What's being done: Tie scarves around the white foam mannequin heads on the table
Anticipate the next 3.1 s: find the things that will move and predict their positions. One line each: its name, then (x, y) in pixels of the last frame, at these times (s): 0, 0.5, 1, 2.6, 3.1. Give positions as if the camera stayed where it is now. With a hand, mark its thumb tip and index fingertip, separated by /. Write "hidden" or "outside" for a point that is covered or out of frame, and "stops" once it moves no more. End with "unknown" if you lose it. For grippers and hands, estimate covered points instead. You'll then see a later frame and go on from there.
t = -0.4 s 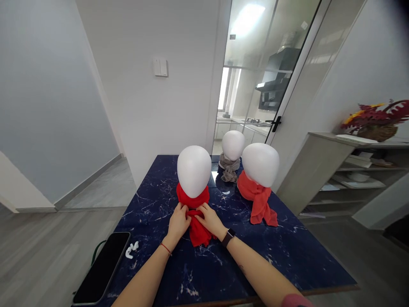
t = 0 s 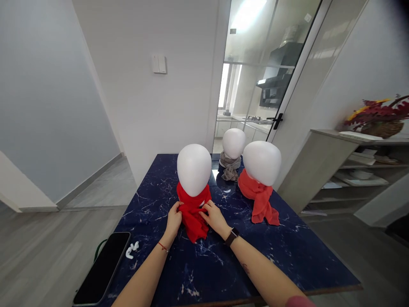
bright red scarf: (194, 213) (196, 214) (199, 211) (182, 197) (204, 229)
left hand: (180, 214)/(185, 207) (192, 213)/(193, 206) (166, 204)/(167, 200) (181, 210)/(182, 200) (180, 211)/(182, 199)
right hand: (201, 212)/(201, 212) (203, 213)/(201, 214) (220, 196)/(218, 199) (208, 138)/(205, 136) (232, 168)/(232, 161)

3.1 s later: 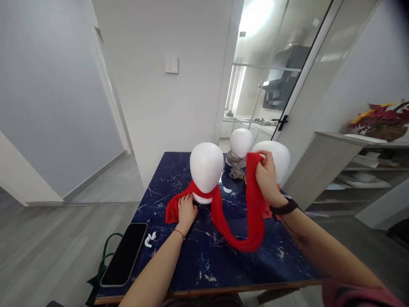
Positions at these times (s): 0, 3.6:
bright red scarf: (222, 220) (215, 230)
right hand: (249, 164)/(248, 157) (218, 230)/(213, 207)

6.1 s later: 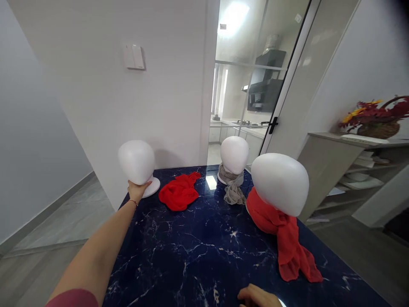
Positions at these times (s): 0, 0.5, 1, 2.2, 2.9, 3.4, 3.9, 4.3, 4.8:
white foam mannequin head: (279, 185) (279, 185) (279, 185) (282, 186) (248, 207) (196, 239) (198, 245) (202, 265) (202, 265)
bright red scarf: (180, 192) (181, 192) (165, 193) stops
coral red scarf: (281, 229) (281, 229) (281, 229) (273, 223) (242, 252) (206, 286) (206, 295) (207, 300) (206, 300)
left hand: (151, 181)/(134, 178) (165, 204)/(158, 198) (177, 200)/(171, 191) outside outside/(234, 295) (180, 278)/(171, 250) (179, 271)/(175, 242) outside/(195, 304) outside/(207, 298)

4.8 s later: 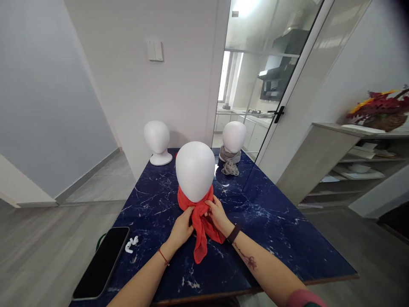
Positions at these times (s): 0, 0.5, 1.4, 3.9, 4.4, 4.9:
white foam mannequin head: (195, 172) (195, 172) (195, 172) (197, 172) (141, 192) hidden
coral red scarf: (200, 217) (196, 203) (205, 216) (275, 220) (228, 194) (199, 197)
left hand: (195, 222)/(200, 209) (175, 204)/(175, 211) (188, 210)/(182, 196) (205, 195)/(187, 178) (153, 226)/(144, 208) unknown
right hand: (205, 200)/(206, 198) (221, 189)/(223, 190) (226, 187)/(228, 184) (312, 237)/(316, 233) (232, 195)/(233, 184) (209, 195)/(198, 186)

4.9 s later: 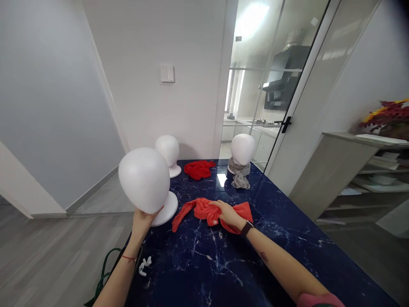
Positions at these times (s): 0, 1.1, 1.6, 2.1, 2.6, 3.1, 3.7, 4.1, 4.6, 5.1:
white foam mannequin head: (242, 150) (242, 150) (242, 150) (242, 150) (242, 150) (253, 150) (240, 195) (214, 211) stops
coral red scarf: (211, 212) (199, 190) (184, 195) stops
gray scarf: (240, 174) (240, 174) (240, 174) (240, 174) (237, 170) (240, 173) (237, 248) (216, 275) (220, 289) (217, 281)
right hand: (221, 211)/(210, 201) (200, 213)/(190, 197) (240, 236)/(233, 224) (242, 176)/(244, 171) (235, 171)/(240, 165) (245, 172)/(245, 169) (238, 236)/(236, 227) (215, 251)/(215, 238) (228, 265)/(226, 256) (231, 260)/(227, 249)

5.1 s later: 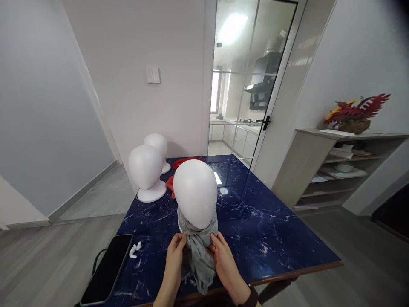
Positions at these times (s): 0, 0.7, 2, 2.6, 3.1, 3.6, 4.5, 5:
gray scarf: (199, 252) (197, 248) (232, 231) (169, 178) (233, 228) (189, 226) (251, 236) (235, 227)
left hand: (189, 235)/(187, 240) (182, 231)/(182, 228) (183, 238)/(175, 221) (193, 242)/(183, 226) (190, 241)/(182, 224) (187, 240)/(180, 224) (189, 230)/(177, 214) (196, 215)/(184, 200)
right hand: (210, 234)/(209, 228) (212, 234)/(211, 230) (228, 194)/(227, 193) (184, 134)/(180, 131) (249, 209)/(248, 195) (221, 175)/(218, 173) (275, 213)/(276, 207) (238, 235)/(231, 227)

